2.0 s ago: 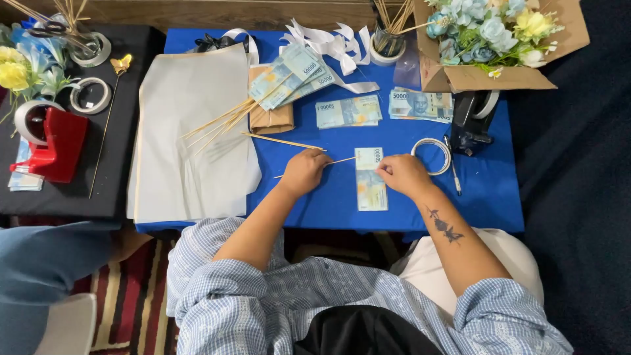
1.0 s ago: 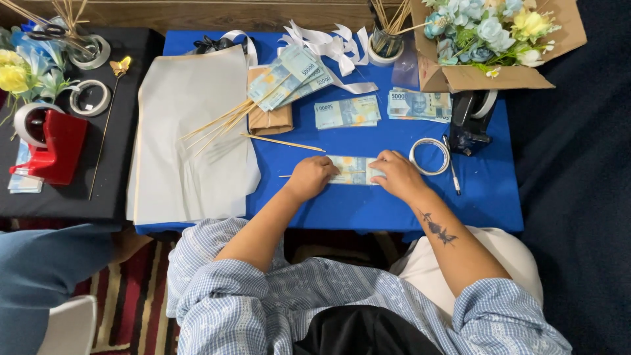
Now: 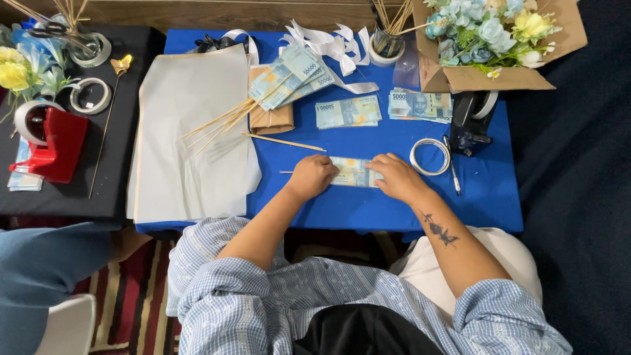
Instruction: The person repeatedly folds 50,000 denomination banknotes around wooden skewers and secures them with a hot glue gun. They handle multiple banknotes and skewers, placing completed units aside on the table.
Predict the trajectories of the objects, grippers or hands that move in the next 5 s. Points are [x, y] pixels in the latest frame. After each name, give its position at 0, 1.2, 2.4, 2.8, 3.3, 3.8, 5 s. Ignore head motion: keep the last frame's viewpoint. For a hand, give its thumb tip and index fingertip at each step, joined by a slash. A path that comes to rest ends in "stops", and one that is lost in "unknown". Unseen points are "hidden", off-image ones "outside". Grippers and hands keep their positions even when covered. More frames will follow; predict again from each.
right hand: [377, 184]/[369, 170] [377, 182]/[367, 173] [435, 133]/[435, 123] [491, 123]/[482, 126] [489, 129]/[489, 136] [478, 137]/[480, 145] [432, 151]/[431, 142]

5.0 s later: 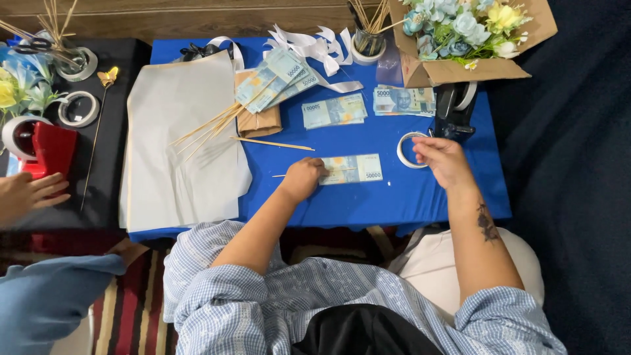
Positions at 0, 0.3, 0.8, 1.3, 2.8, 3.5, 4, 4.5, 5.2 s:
right hand: [417, 147]/[416, 138] [378, 160]/[385, 132] [351, 165]/[362, 156] [352, 168]/[361, 159] [355, 165]/[353, 165] [375, 161]/[373, 139] [379, 173]/[363, 168] [367, 175]/[351, 175] [474, 113]/[463, 119]

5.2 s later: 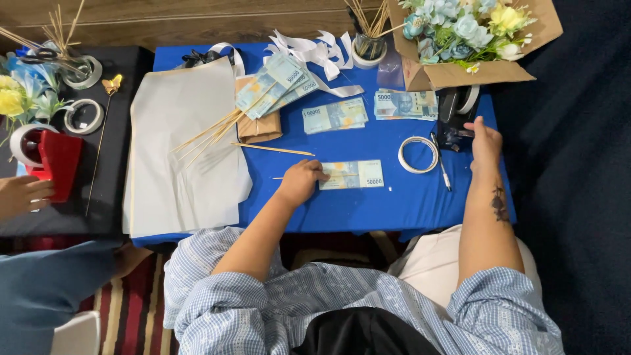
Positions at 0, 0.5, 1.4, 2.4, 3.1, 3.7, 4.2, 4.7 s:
left hand: [318, 176]/[326, 180] [317, 175]/[325, 179] [318, 176]/[325, 179] [318, 176]/[326, 178] [316, 177]/[317, 161] [317, 177]/[317, 167] [316, 175]/[323, 176] [316, 173]/[325, 176]
right hand: [478, 115]/[466, 122] [475, 122]/[477, 130] [464, 136]/[468, 141] [409, 135]/[412, 123] [334, 167]/[344, 157] [321, 172]/[333, 165] [323, 173]/[334, 164] [335, 180]/[335, 177]

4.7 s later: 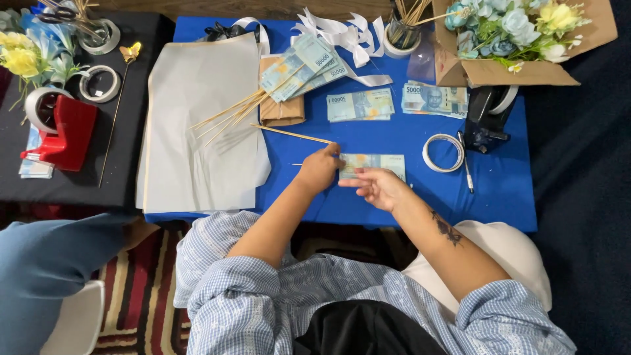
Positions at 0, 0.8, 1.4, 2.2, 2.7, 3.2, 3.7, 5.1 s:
blue 50,000 banknote: [372, 167] [370, 168] [370, 168] [370, 167] [371, 168] [369, 169] [369, 169] [296, 67]
wooden skewer: [334, 166] [333, 167] [333, 167] [333, 166] [334, 165] [333, 167] [332, 168] [262, 95]
left hand: [335, 165]/[343, 169] [336, 168]/[341, 166] [337, 169]/[338, 164] [341, 172]/[341, 162] [340, 173]/[340, 161] [340, 182]/[339, 158] [305, 172]/[304, 168] [302, 142]/[309, 134]
right hand: [356, 174]/[355, 171] [351, 172]/[345, 171] [355, 175]/[346, 175] [363, 173]/[344, 167] [364, 175]/[343, 170] [396, 162]/[391, 159] [412, 159]/[408, 159] [385, 148]/[371, 114]

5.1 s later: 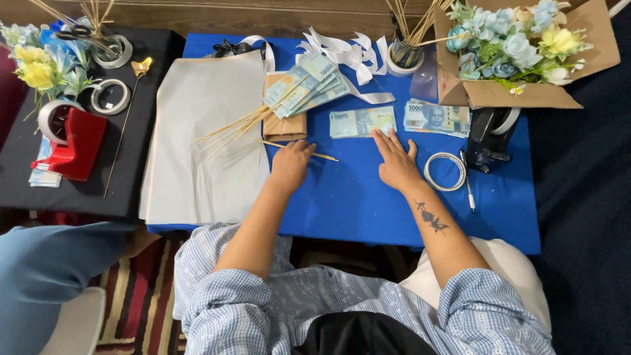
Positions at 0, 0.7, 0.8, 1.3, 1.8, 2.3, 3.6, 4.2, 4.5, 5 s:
blue 50,000 banknote: [363, 122] [377, 187] [377, 187] [371, 177] [371, 182] stops
wooden skewer: [299, 150] [299, 154] [297, 154] [313, 162] [337, 180] stops
left hand: [305, 157]/[313, 150] [302, 154]/[306, 154] [302, 154]/[306, 155] [323, 163]/[323, 162] [346, 182]/[347, 182] [345, 184]/[346, 184] [341, 181]/[348, 184] stops
right hand: [388, 166]/[374, 132] [386, 173]/[383, 170] [389, 180]/[376, 169] [392, 186]/[387, 177] [386, 197]/[384, 182] [387, 197]/[384, 183] [387, 198]/[384, 183] [387, 197]/[384, 182] [388, 198]/[384, 183] [516, 144]/[511, 148]

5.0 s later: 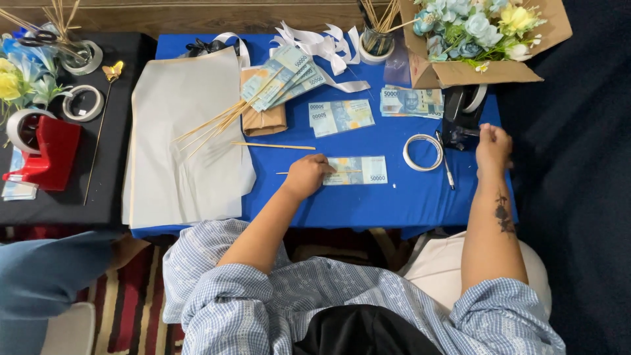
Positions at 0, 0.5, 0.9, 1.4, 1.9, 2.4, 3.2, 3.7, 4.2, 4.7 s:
right hand: [487, 121]/[483, 126] [479, 117]/[473, 123] [482, 129]/[479, 135] [469, 136]/[470, 140] [471, 136]/[476, 142] [470, 139]/[475, 143] [384, 163]/[386, 153] [358, 164]/[369, 152] [359, 167]/[368, 158] [359, 172]/[364, 162]

